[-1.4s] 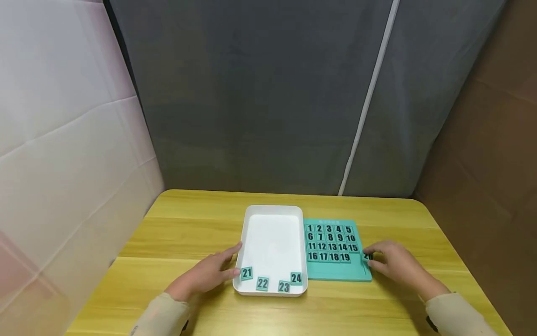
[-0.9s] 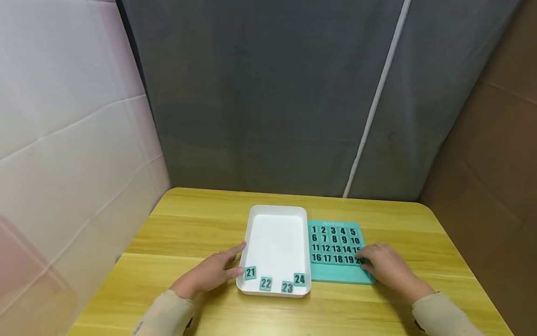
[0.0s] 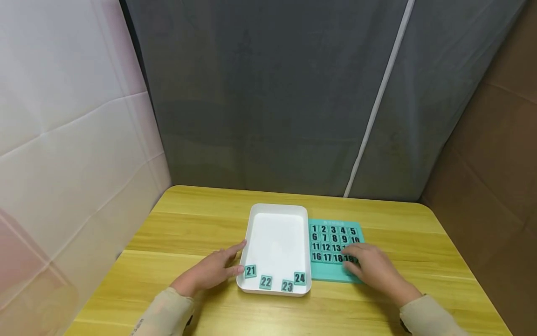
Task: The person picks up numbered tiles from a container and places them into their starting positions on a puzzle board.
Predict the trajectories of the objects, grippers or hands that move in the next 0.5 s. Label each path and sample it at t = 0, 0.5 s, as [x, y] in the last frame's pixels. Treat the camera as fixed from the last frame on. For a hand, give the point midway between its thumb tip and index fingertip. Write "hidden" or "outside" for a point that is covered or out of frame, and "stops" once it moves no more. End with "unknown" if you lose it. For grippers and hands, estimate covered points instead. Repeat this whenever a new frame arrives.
right hand: [329, 256] [293, 261]

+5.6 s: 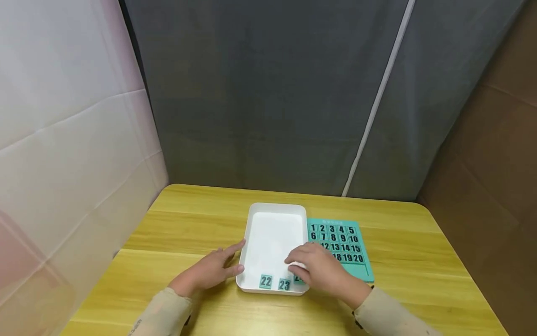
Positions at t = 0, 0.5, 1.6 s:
teal number tile 22: [266, 281] [265, 276] [337, 258]

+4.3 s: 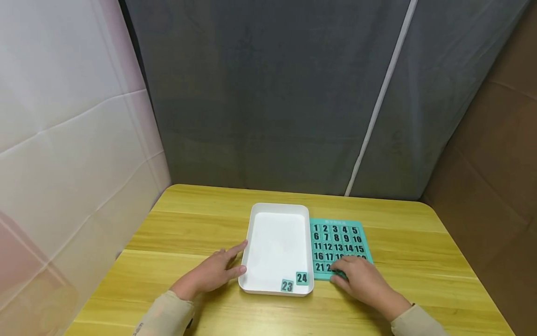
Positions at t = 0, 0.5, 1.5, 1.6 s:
right hand: [318, 272] [318, 272] [312, 263] [308, 261]

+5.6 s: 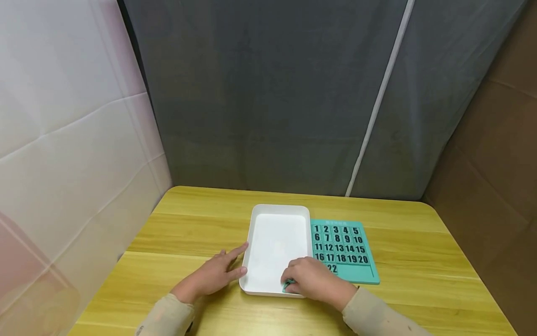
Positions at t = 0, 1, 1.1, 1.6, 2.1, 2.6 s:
teal number tile 23: [289, 284] [289, 277] [289, 278] [288, 278] [283, 279] [316, 251]
right hand: [272, 286] [276, 274] [278, 272] [281, 274] [270, 280] [295, 255]

